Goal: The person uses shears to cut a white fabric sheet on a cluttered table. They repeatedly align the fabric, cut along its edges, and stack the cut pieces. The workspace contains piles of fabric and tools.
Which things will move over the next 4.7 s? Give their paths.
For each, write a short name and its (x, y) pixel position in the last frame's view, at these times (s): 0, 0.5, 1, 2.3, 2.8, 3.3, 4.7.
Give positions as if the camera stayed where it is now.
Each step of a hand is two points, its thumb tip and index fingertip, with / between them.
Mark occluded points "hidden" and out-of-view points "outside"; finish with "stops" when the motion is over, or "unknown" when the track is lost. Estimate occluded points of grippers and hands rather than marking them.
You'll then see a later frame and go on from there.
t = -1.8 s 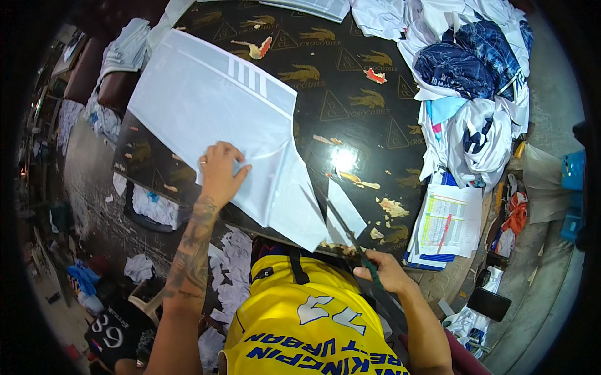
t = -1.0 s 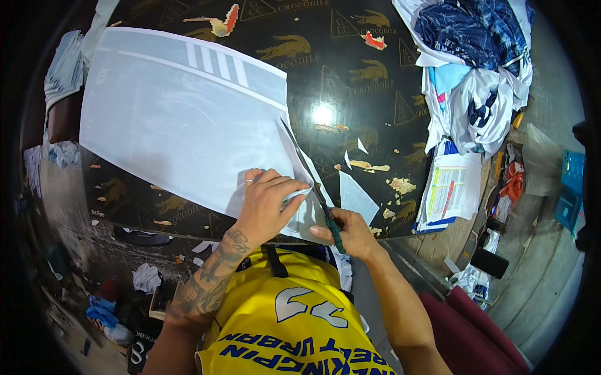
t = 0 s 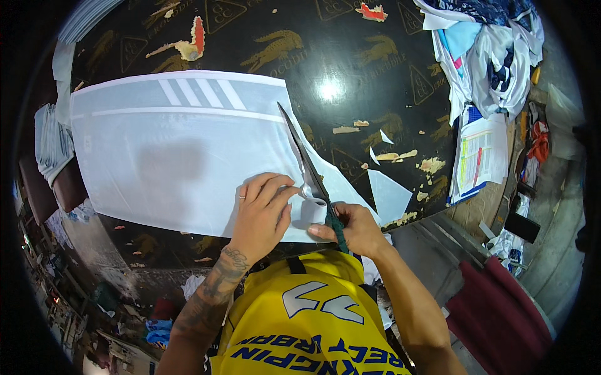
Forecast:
large green-handled shears: (317, 187) (309, 175) (372, 168) (474, 165) stops
white fabric panel with grey stripes: (193, 155) (193, 155) (193, 155) (204, 165) (167, 181) (193, 160) (172, 165)
small white fabric offcut: (388, 195) (388, 195) (388, 195) (423, 168) (253, 200) (191, 182) hidden
left hand: (286, 209)/(294, 192) (284, 215)/(294, 194) (298, 200)/(306, 180) (382, 218)/(376, 202) (249, 233)/(252, 213) (239, 213)/(215, 209) (236, 249)/(225, 249)
right hand: (310, 230)/(329, 232) (297, 220)/(317, 219) (357, 204)/(372, 216) (428, 164)/(434, 164) (245, 198)/(249, 182) (272, 128)/(276, 98) (279, 134)/(289, 132)

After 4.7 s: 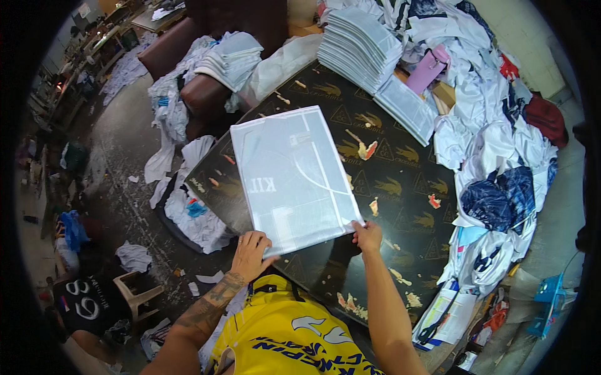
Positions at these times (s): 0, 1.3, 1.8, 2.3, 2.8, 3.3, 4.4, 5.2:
white fabric panel with grey stripes: (294, 180) (286, 161) (278, 166) stops
bundle of folded white panels: (364, 33) (364, 33) (364, 33) (368, 33) (370, 33) (368, 32) (369, 30) (350, 110)
left hand: (273, 254)/(268, 246) (291, 140)/(295, 120) (376, 44)/(374, 39) (381, 45)/(378, 36) (380, 46)/(378, 35) (380, 40)/(375, 30) (375, 40)/(377, 33) (322, 90)/(322, 91)
right hand: (352, 224)/(355, 229) (331, 152)/(340, 141) (380, 71)/(386, 73) (383, 60)/(388, 63) (381, 64)/(384, 64) (374, 57)/(380, 56) (407, 37)/(388, 43) (390, 107)/(390, 111)

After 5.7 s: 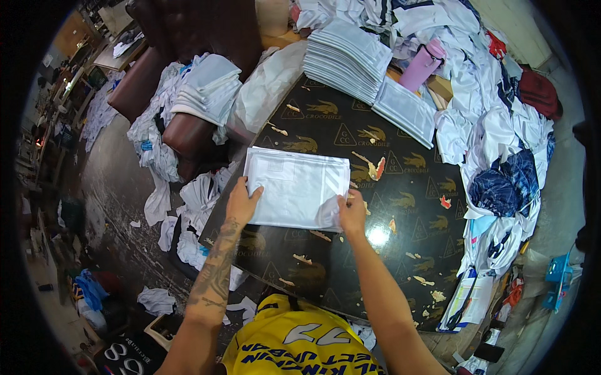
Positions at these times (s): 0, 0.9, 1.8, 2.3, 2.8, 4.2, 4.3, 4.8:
white fabric panel with grey stripes: (296, 202) (323, 146) (346, 53) hidden hidden hidden hidden hidden
bundle of folded white panels: (297, 187) (327, 131) (352, 43) (355, 39) stops
navy PHANTOM printed fabric: (498, 244) (498, 244) (498, 244) (498, 244) (501, 244) (379, 264) (377, 262) (477, 276)
left hand: (262, 185)/(245, 175) (292, 128)/(279, 121) (331, 22)/(315, 30) (242, 147)/(231, 134) (249, 257)/(234, 244) (342, 253)/(333, 233) (337, 258)/(331, 245) (476, 201)/(472, 187)
right hand: (336, 196)/(346, 190) (359, 140)/(371, 142) (383, 56)/(392, 66) (466, 205)/(468, 210) (510, 244)/(514, 249) (419, 273)/(432, 262) (423, 274)/(432, 265) (494, 265)/(503, 247)

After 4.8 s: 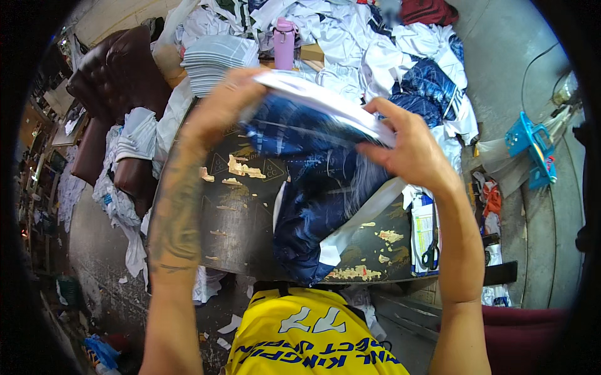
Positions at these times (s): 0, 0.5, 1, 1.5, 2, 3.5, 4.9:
navy PHANTOM printed fabric: (319, 155) (238, 164) (281, 211) (359, 215) (435, 158) (434, 168) (434, 168)
white and navy striped fabric sheet: hidden hidden (438, 162) (438, 162) (438, 162) (112, 151) (217, 130)
left hand: (270, 94)/(280, 91) (82, 120)/(83, 108) (187, 189)/(188, 181) (326, 203)/(333, 190) (290, 224)/(291, 220) unknown
right hand: (372, 148)/(371, 124) (471, 156)/(473, 135) (366, 225)/(373, 209) (382, 216)/(392, 210) (439, 166)/(448, 155) (388, 59)/(383, 62) (480, 140)/(469, 115)

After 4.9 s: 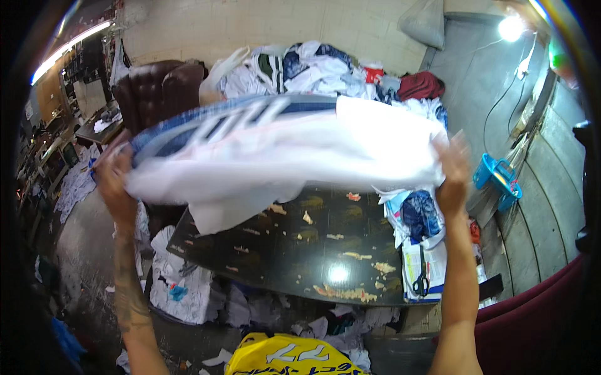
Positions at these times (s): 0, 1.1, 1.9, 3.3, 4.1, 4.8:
white and navy striped fabric sheet: (282, 155) (381, 210) (342, 242) (413, 205) stops
navy KWAGO 35 printed fabric: hidden (240, 313) (241, 346) (302, 246) (285, 218) (289, 239)
left hand: (129, 177)/(129, 159) (254, 327)/(248, 327) (186, 332)/(187, 333) (247, 218)/(240, 202) (239, 180)/(235, 163) (201, 284)/(217, 284)
right hand: (440, 170)/(430, 155) (371, 233)/(371, 227) (356, 239)/(356, 239) (364, 231)/(371, 214) (339, 211)/(350, 198) (351, 319)/(354, 317)

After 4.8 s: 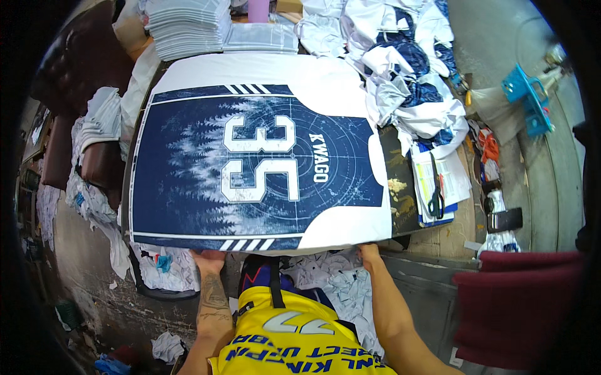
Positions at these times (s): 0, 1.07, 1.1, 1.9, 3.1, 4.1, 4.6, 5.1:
navy KWAGO 35 printed fabric: (263, 159) (256, 160) (257, 161) (257, 155) (247, 158) (272, 151) (287, 151) (295, 139)
left hand: (180, 248)/(197, 239) (153, 114)/(146, 117) (156, 112)/(149, 115) (163, 91)/(154, 92) (157, 203)/(140, 192) (312, 140)/(318, 125) (317, 113)/(317, 98) (307, 149)/(306, 125)
right hand: (356, 244)/(359, 240) (389, 122)/(390, 130) (386, 121)/(388, 130) (365, 109)/(375, 114) (382, 199)/(388, 199) (380, 221)/(388, 221) (373, 221)/(376, 230) (401, 121)/(404, 124)

